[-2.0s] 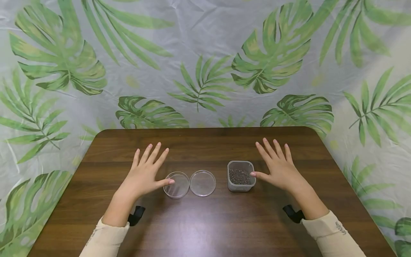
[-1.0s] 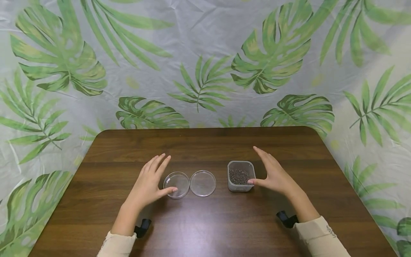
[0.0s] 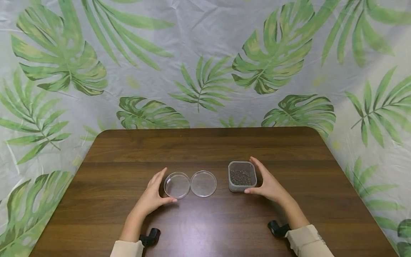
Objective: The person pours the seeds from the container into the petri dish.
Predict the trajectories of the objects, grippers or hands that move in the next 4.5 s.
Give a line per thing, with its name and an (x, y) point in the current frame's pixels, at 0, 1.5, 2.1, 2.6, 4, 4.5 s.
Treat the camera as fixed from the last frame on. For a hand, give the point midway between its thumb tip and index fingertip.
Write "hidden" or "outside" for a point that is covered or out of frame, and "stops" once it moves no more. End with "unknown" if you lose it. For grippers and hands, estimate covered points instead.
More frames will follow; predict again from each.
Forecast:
square clear plastic seed container: (242, 176) (243, 176) (245, 172) (242, 169) (216, 161) (207, 163)
right hand: (250, 173) (250, 172) (252, 169) (249, 166) (223, 161) (212, 162)

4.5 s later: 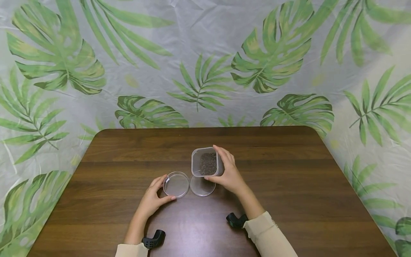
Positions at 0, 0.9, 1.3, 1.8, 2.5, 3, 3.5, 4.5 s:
square clear plastic seed container: (206, 162) (195, 164) (192, 166) (190, 168) (189, 169) (187, 169) (187, 169) hidden
right hand: (212, 162) (200, 164) (196, 166) (193, 168) (191, 169) (189, 170) (188, 171) unknown

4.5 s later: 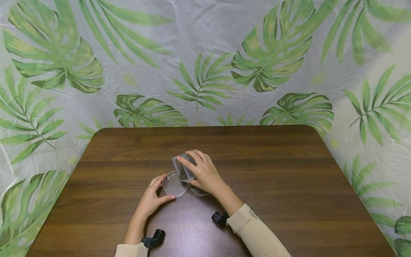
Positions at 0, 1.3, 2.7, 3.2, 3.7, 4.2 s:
square clear plastic seed container: hidden (186, 167) (188, 167) (190, 166) (191, 164) (193, 161)

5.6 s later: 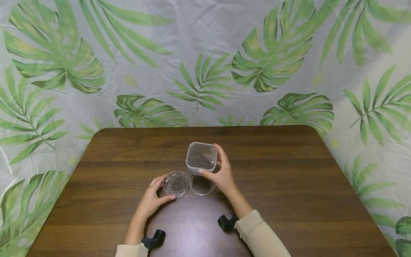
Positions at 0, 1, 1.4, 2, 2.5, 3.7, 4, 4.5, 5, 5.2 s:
square clear plastic seed container: (202, 158) (222, 158) (231, 159) (243, 162) (247, 165) stops
right hand: (210, 157) (229, 157) (238, 158) (249, 161) (253, 163) (255, 166) (257, 165) (259, 164) (251, 165) (245, 167)

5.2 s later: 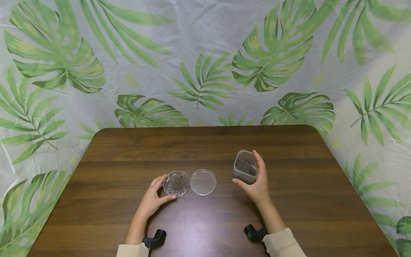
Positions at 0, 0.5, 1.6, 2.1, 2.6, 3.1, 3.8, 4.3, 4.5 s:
right hand: (246, 166) (233, 172) (217, 179) (214, 180) (212, 180) (210, 181) stops

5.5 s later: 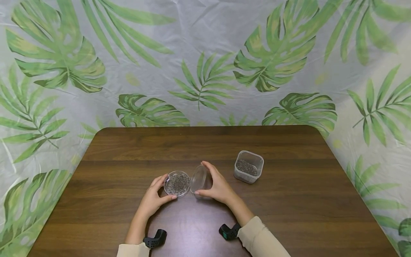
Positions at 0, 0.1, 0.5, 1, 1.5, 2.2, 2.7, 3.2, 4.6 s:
clear round petri dish lid: (200, 179) (200, 179) (196, 179) (194, 178) (191, 178) (188, 178) (183, 179) (180, 180) (177, 183)

